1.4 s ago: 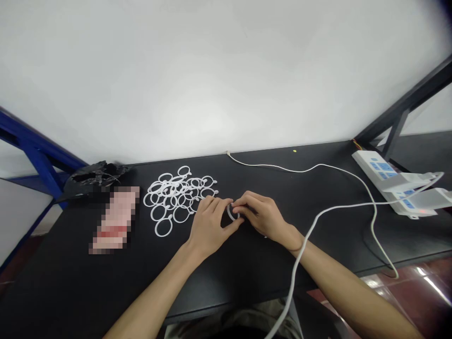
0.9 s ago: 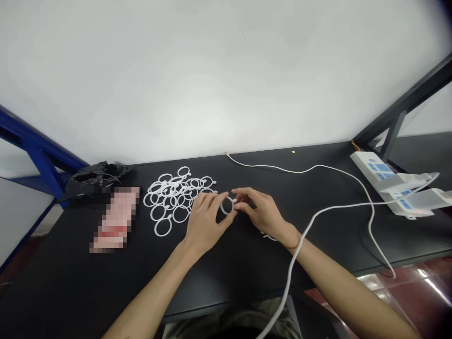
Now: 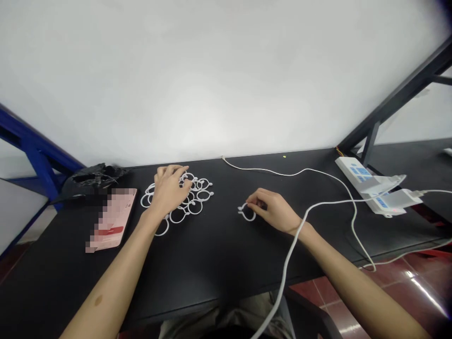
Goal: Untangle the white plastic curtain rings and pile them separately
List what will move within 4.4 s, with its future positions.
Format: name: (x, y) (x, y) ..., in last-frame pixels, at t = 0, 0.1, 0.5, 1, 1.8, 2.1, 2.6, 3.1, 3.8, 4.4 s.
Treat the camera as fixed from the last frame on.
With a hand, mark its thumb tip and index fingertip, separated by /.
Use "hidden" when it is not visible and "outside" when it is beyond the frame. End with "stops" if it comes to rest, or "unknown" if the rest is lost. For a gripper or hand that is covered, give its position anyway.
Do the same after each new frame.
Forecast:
white plastic curtain ring: (249, 213) (236, 203) (217, 201) (218, 206) hidden hidden hidden hidden hidden hidden
left hand: (188, 178)/(189, 168) (197, 183)/(199, 172) (221, 206)/(221, 193) (229, 215)/(220, 203) (206, 196)/(205, 183) (181, 186)/(176, 174) (196, 196)/(184, 177) (219, 211)/(218, 195) (232, 227)/(235, 217) (232, 226)/(236, 217)
right hand: (249, 204)/(248, 205) (238, 196)/(238, 197) (223, 195)/(220, 197) (221, 202)/(221, 206) (225, 195)/(223, 189) (225, 195)/(222, 194) (225, 195)/(223, 196) (235, 189)/(235, 181) (238, 189)/(239, 182) (238, 190)/(239, 182)

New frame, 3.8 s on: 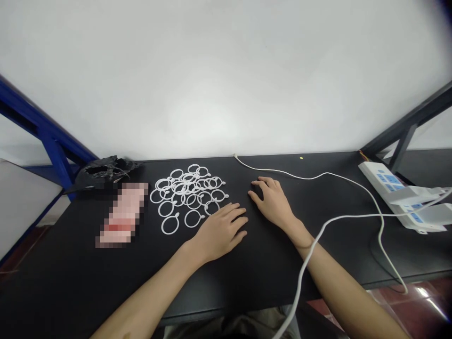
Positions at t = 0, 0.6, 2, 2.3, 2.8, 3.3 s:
left hand: (245, 232)/(249, 221) (245, 230)/(249, 221) (245, 230)/(250, 221) (245, 230)/(249, 222) (244, 230)/(249, 222) (223, 201)/(225, 198)

